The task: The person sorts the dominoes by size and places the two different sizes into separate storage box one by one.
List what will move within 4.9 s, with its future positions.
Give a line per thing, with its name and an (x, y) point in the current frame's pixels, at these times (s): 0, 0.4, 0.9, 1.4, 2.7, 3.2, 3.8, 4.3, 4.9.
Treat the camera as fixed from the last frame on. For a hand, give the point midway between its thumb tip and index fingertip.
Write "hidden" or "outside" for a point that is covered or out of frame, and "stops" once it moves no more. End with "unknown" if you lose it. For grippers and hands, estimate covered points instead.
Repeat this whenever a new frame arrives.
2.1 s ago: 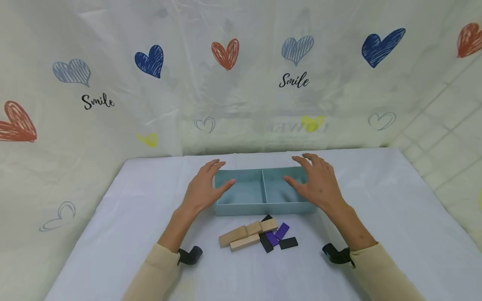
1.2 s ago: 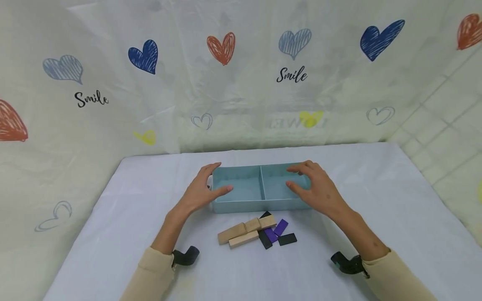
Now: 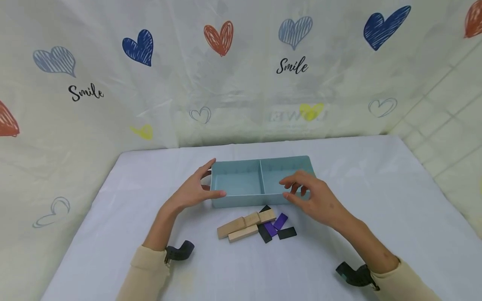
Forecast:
light wooden block: (266, 217) (266, 217) (266, 217) (265, 216) (268, 218) (270, 216) (272, 201) (269, 188) (263, 180)
right hand: (289, 191) (286, 201) (279, 212) (276, 219) (275, 222) (282, 219) (287, 206) (284, 194) (278, 185)

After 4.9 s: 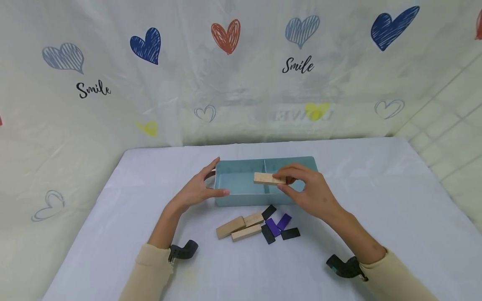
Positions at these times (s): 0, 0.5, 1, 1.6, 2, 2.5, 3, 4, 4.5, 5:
light wooden block: (269, 179) (264, 175) (262, 171) (257, 171) (253, 172) (249, 172) (251, 182) stops
right hand: (283, 184) (277, 179) (275, 175) (268, 176) (264, 175) (260, 175) (259, 175) (261, 186) (260, 195) (260, 207)

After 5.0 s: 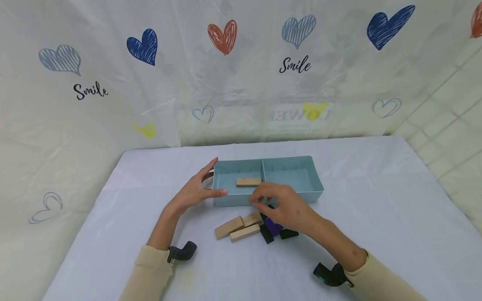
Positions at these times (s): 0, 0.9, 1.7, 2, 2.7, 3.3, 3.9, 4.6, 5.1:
light wooden block: (245, 232) (245, 233) (245, 235) (244, 225) (244, 203) (246, 195) (248, 183) (249, 175) (251, 170)
right hand: (258, 207) (256, 233) (258, 233) (256, 224) (258, 205) (258, 196) (261, 185) (261, 176) (262, 170)

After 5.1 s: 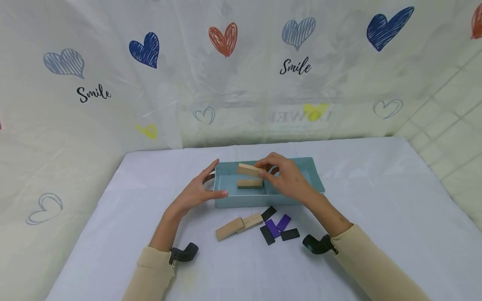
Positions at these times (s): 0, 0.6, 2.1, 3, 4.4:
right hand: (263, 171) (261, 169) (260, 182) (258, 193) (252, 208)

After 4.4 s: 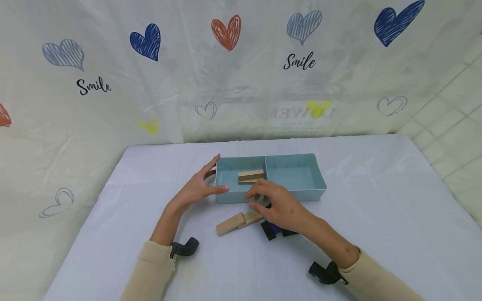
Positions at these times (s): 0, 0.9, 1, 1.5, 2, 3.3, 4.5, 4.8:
light wooden block: (230, 224) (230, 224) (230, 224) (231, 226) (229, 226) (233, 222) (241, 191) (244, 181)
right hand: (253, 205) (247, 220) (246, 221) (244, 226) (242, 227) (247, 221) (256, 193) (259, 184)

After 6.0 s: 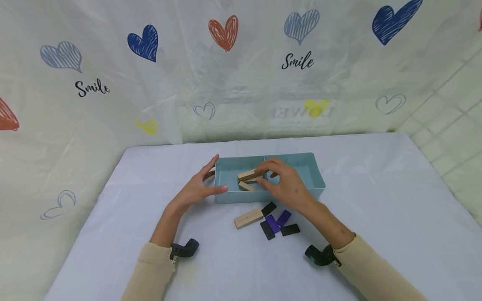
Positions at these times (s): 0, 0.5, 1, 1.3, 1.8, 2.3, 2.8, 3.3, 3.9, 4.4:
right hand: (263, 178) (262, 184) (262, 189) (261, 195) (259, 201) (258, 208) (255, 215) (256, 223) stops

